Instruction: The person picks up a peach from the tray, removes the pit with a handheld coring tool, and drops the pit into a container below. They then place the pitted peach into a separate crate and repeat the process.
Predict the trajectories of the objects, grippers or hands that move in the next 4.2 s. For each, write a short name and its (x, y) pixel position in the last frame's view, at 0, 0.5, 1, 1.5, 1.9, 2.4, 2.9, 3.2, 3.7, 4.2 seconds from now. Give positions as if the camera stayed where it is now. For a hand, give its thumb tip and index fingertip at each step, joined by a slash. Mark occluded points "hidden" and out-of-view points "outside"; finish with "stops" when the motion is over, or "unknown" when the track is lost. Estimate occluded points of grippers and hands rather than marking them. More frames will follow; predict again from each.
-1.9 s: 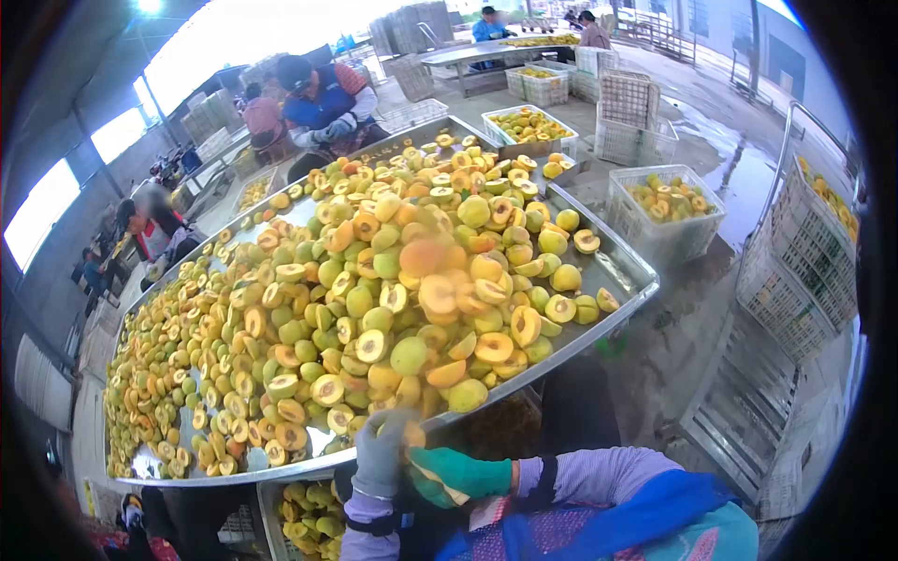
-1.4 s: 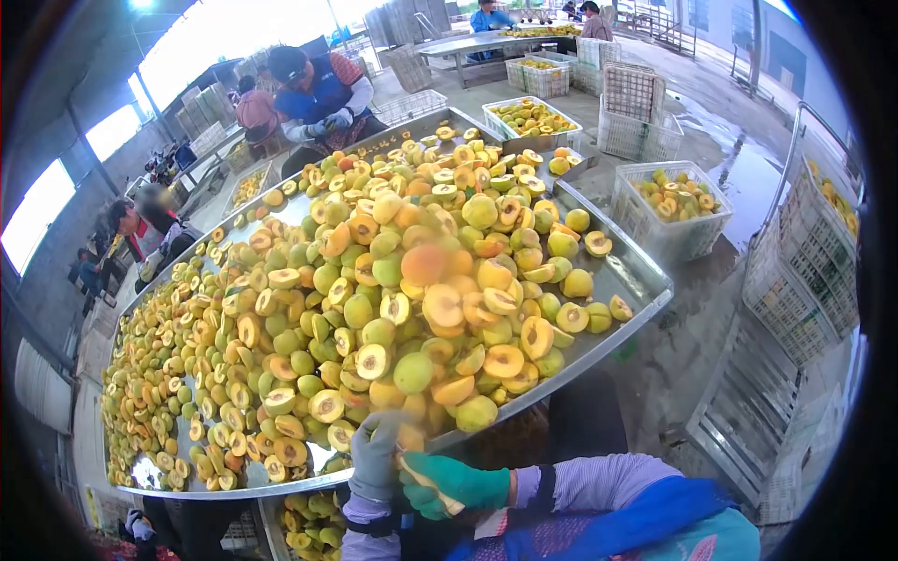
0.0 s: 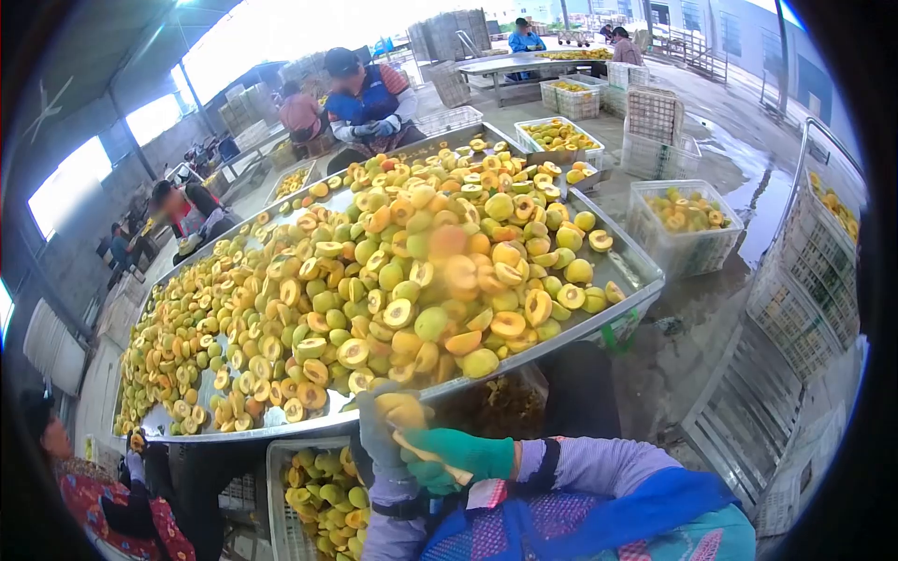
wooden-handled coring tool: (428, 456) (440, 462) (455, 436) (410, 420) (407, 416) (435, 451) (436, 440) (440, 448) (420, 469) (487, 446)
peach half: (400, 411) (319, 506) hidden hidden hidden hidden hidden hidden hidden hidden
peach half: hidden (290, 413) (290, 392) (388, 413) (390, 411) (398, 409) (420, 402) (423, 409) (389, 436) hidden
left hand: (356, 399)/(392, 388) (298, 499)/(309, 493) (305, 409)/(288, 395) (368, 403)/(387, 394) (386, 409)/(384, 406) (378, 397)/(389, 399) (412, 402)/(416, 394) (399, 385)/(430, 395) (361, 418)/(393, 416) (315, 448)/(313, 451)
right hand: (403, 437)/(416, 457) (428, 449)/(430, 466) (436, 427)/(443, 435) (407, 432)/(419, 425) (414, 438)/(407, 425) (419, 429)/(416, 443) (425, 416)/(428, 441) (425, 420)/(425, 445) (402, 445)/(405, 473) (470, 429)/(468, 447)

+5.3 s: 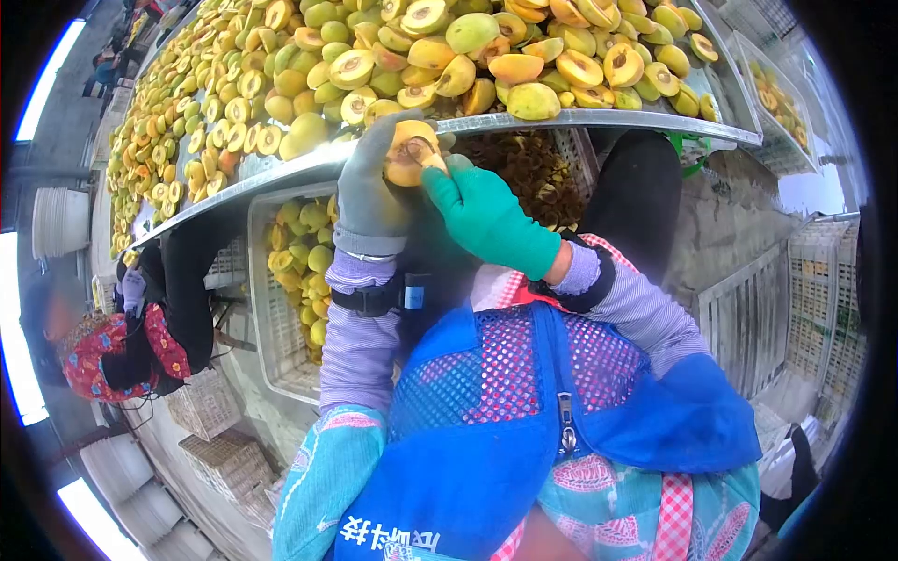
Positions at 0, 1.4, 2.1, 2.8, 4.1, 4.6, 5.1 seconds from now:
wooden-handled coring tool: (436, 165) (499, 217) (441, 133) (444, 210) (518, 221) (494, 205) (457, 158)
peach half: hidden (301, 99) (405, 117) (431, 135) hidden hidden hidden
peach half: hidden hidden (293, 145) (293, 145) (293, 145) (311, 114) (432, 143)
left hand: (393, 125)/(414, 126) (324, 127)/(315, 104) (392, 95)/(410, 81) (417, 104)/(429, 106) (279, 178)/(270, 187) (312, 118)/(330, 95) (412, 110)/(437, 104)
right hand: (428, 178)/(442, 180) (488, 178)/(481, 211) (432, 159)/(448, 144) (433, 157)/(424, 199) (502, 186)/(495, 206) (476, 173)/(475, 198) (451, 173)/(462, 172)

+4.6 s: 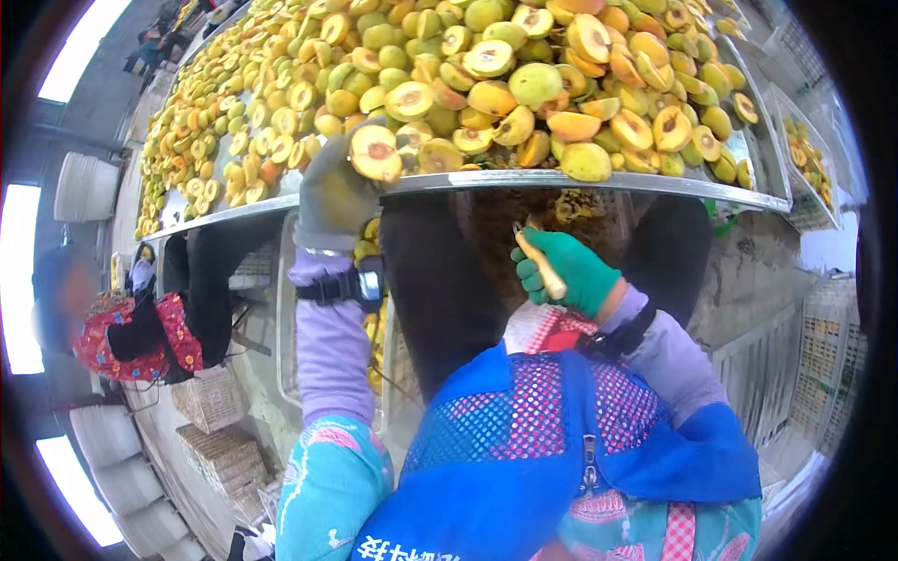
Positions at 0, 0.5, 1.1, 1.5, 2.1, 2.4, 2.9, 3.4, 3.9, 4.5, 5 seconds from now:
wooden-handled coring tool: (539, 261) (514, 217) (514, 270) (515, 287) (542, 255) (467, 173) (491, 206) (502, 275) (519, 281) (552, 267) (493, 200)
peach half: (375, 151) (496, 204) (500, 205) (450, 212) hidden hidden hidden hidden hidden hidden hidden
peach half: (414, 136) (414, 136) (414, 136) (414, 136) (416, 132) (415, 143) (472, 192) (493, 205) (497, 214) hidden hidden
peach half: (439, 157) (439, 157) (439, 157) (439, 157) (439, 157) (439, 157) (439, 157) (439, 157) (439, 157) (449, 148) (475, 184)
left hand: (374, 154)/(392, 131) (480, 168)/(500, 160) (473, 159)/(510, 172) (412, 183)/(445, 175) (425, 133)/(395, 120) (423, 135)/(430, 121) (442, 158)/(482, 153) (477, 177)/(501, 182) (476, 173)/(511, 189) (446, 159)/(428, 134) (473, 170)/(481, 156)
right hand: (526, 228)/(521, 252) (508, 232)/(516, 230) (509, 223)/(491, 260) (508, 237)/(493, 281) (530, 209)/(522, 238) (468, 192)/(480, 183) (484, 221)/(498, 213) (502, 228)/(487, 256) (513, 232)/(496, 278) (550, 227)/(536, 257) (487, 212)/(499, 212)

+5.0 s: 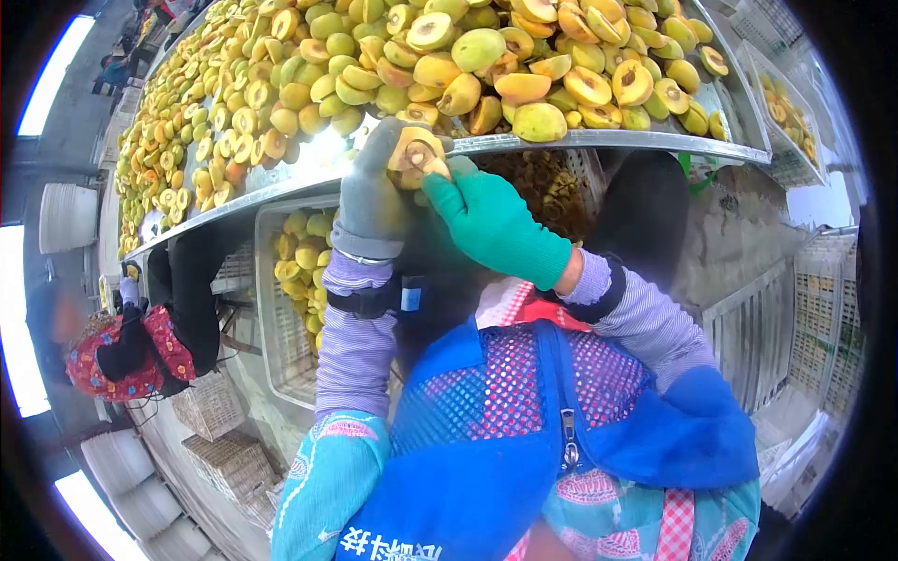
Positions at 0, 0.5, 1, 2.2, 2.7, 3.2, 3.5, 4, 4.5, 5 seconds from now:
wooden-handled coring tool: (438, 170) (442, 187) (445, 239) (501, 244) (485, 183) (440, 175) (442, 198) (441, 197) (446, 247) (456, 247)
peach half: (415, 156) (425, 169) (431, 167) hidden hidden hidden hidden hidden hidden hidden
peach half: hidden hidden hidden hidden (363, 113) (418, 163) (424, 185) (434, 174) (437, 175) (427, 175)
left hand: (414, 142)/(423, 127) (409, 144)/(423, 137) (405, 127)/(441, 143) (321, 103)/(305, 119) (370, 119)/(362, 97) (414, 153)/(414, 130) (435, 176)/(433, 148) (396, 146)/(433, 144) (401, 142)/(442, 147) (392, 150)/(429, 152)
right hand: (431, 182)/(448, 182) (430, 202)/(436, 200) (431, 191)/(423, 227) (489, 206)/(488, 237) (471, 175)/(472, 185) (438, 192)/(450, 180) (436, 217)/(450, 206) (433, 210)/(432, 226) (437, 196)/(426, 237) (439, 203)/(435, 250)

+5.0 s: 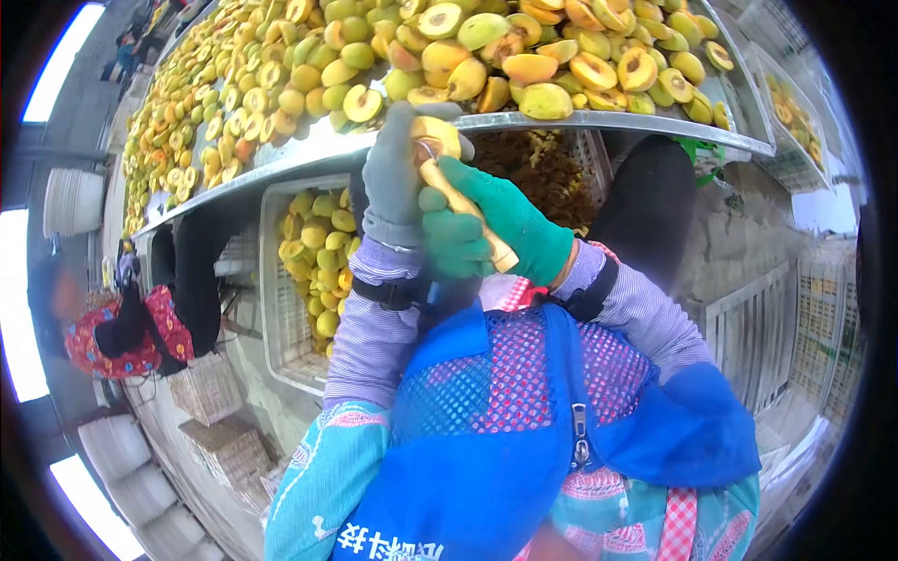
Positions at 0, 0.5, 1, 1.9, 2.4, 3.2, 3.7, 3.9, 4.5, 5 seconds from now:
wooden-handled coring tool: (462, 208) (518, 204) (440, 152) (450, 160) (458, 207) (474, 140) (439, 140) (439, 157) (443, 232) (456, 228)
peach half: (362, 104) (375, 104) (422, 135) (442, 129) (433, 136) hidden hidden hidden hidden hidden
peach half: hidden hidden hidden hidden hidden (350, 91) (421, 121) (430, 131) (424, 156) (381, 160)
left hand: (402, 115)/(438, 121) (367, 103)/(365, 82) (392, 105)/(423, 107) (409, 104)/(432, 97) (409, 105)/(442, 112) (344, 78)/(359, 70) (420, 99)/(428, 90) (408, 98)/(436, 106) (395, 112)/(440, 135) (362, 140)/(386, 142)
right hand: (446, 165)/(440, 210) (511, 165)/(501, 198) (433, 165)/(452, 164) (441, 188)/(440, 159) (441, 160)/(432, 203) (466, 149)/(472, 160) (429, 152)/(448, 153) (424, 172)/(433, 169) (429, 176)/(422, 219) (442, 173)/(433, 220)

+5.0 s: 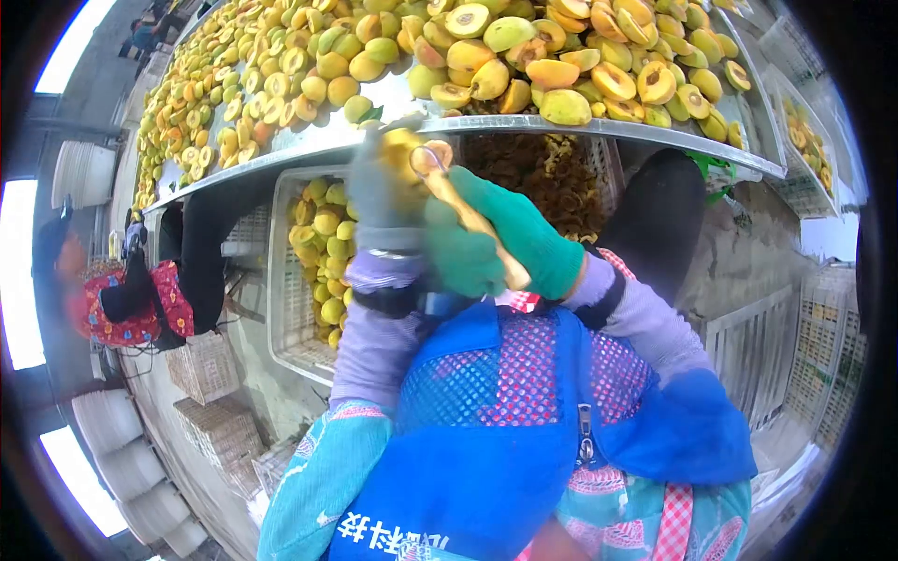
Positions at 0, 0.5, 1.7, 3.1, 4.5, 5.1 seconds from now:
wooden-handled coring tool: (473, 222) (525, 193) (465, 150) (463, 208) (456, 134) (466, 145)
peach half: (359, 109) hidden (443, 135) (450, 143) hidden hidden
peach half: hidden hidden hidden hidden (416, 107) (463, 119)
left hand: (385, 130)/(408, 134) (361, 82)/(363, 84) (435, 102)/(453, 104) (423, 93)/(468, 125) (384, 82)/(414, 73) (454, 93)/(467, 91)
right hand: (464, 167)/(452, 212) (515, 154)/(506, 183) (460, 159)/(468, 157) (455, 159)/(442, 199) (452, 146)/(466, 146) (459, 167)/(456, 150)

